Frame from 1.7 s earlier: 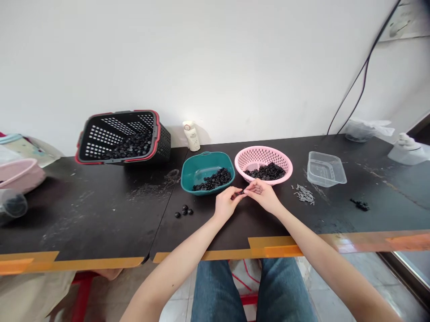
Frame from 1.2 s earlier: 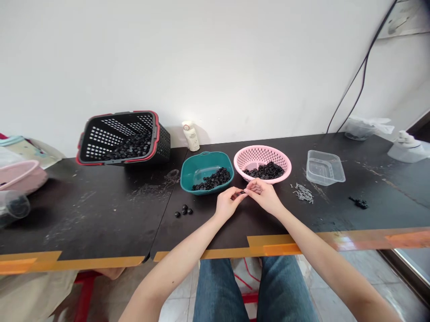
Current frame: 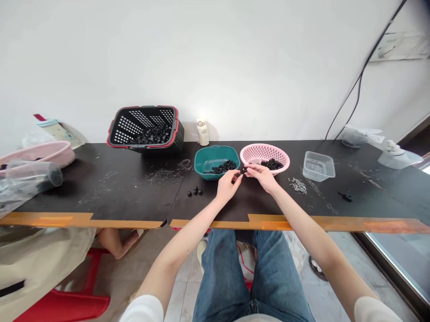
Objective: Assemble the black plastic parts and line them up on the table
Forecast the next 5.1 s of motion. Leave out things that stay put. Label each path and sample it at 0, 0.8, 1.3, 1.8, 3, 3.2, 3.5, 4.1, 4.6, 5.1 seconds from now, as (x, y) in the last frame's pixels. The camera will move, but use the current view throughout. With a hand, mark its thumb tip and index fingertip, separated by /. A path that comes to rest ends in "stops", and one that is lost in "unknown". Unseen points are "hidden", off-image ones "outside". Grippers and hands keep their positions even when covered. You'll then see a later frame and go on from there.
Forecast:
right hand: (249, 170)/(245, 166) (248, 174)/(244, 172) (247, 175)/(243, 174) (245, 176)/(242, 175) (247, 175)/(247, 173) stops

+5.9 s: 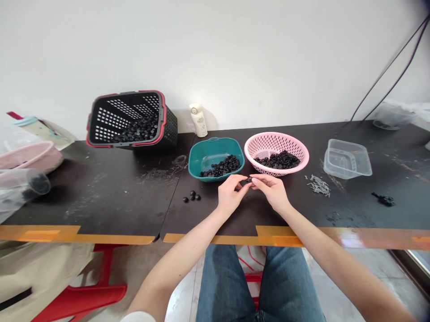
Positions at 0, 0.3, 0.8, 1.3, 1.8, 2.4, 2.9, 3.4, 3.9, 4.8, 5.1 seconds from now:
right hand: (254, 181)/(251, 176) (256, 179)/(253, 175) (254, 181)/(251, 176) (254, 182)/(252, 178) (254, 183)/(252, 178) (256, 181)/(256, 182) (255, 181)/(257, 184) (255, 181)/(252, 183) (254, 181)/(249, 184) (256, 181)/(250, 184) (255, 184)/(250, 188)

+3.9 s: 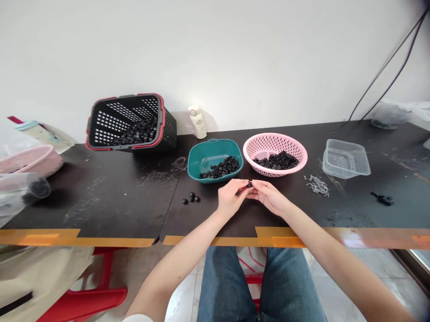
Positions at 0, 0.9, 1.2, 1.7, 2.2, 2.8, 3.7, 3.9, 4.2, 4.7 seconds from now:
right hand: (253, 182)/(247, 185) (254, 183)/(248, 185) (253, 185)/(249, 190) (252, 186)/(248, 188) (254, 185)/(251, 190) (254, 186)/(254, 192) (254, 189)/(251, 191) stops

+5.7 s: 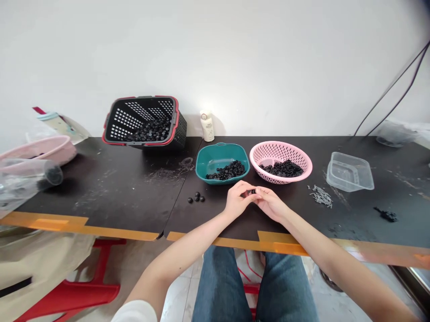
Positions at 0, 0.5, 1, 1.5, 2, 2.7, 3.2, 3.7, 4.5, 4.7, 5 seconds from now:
black plastic base piece: (250, 192) (249, 192) (251, 190) (224, 197) (199, 204) stops
round black plastic cap: (253, 191) (252, 191) (252, 190) (225, 197) (199, 204) stops
small metal pin: hidden hidden hidden hidden hidden hidden (308, 188) (268, 177) (254, 189) stops
left hand: (260, 196)/(258, 190) (259, 198)/(255, 189) (259, 197)/(257, 188) (213, 211)/(216, 207) (215, 165)/(216, 159) (253, 176)/(246, 177) (256, 196)/(259, 191) (261, 198)/(259, 193) (258, 193)/(256, 191) stops
right hand: (256, 190)/(254, 194) (257, 192)/(254, 196) (258, 192)/(253, 195) (249, 202)/(243, 202) (250, 199)/(244, 199) (267, 202)/(261, 200) (312, 193)/(310, 193) (273, 182)/(266, 178) (258, 188)/(253, 187) (258, 189)/(255, 187) (259, 191)/(256, 191)

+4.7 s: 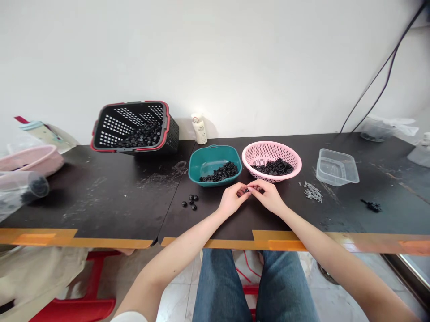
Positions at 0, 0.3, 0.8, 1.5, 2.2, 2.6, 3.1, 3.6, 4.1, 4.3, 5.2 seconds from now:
round black plastic cap: hidden hidden hidden hidden (248, 179) (243, 188) (246, 181) (244, 183) stops
left hand: (251, 193)/(249, 191) (251, 195)/(249, 192) (252, 196)/(249, 193) (247, 192)/(249, 188) (246, 192)/(244, 188) (246, 193)/(246, 188) (245, 190)/(243, 186) (245, 189)/(243, 186) (245, 189)/(242, 187) (244, 189)/(242, 187) (244, 190)/(243, 180)
right hand: (251, 189)/(248, 187) (252, 191)/(249, 192) (251, 194)/(249, 193) (250, 167)/(247, 165) (252, 178)/(247, 173) (247, 187)/(242, 182) (249, 181)/(243, 179) (247, 183)/(243, 181) (246, 184)/(243, 182) stops

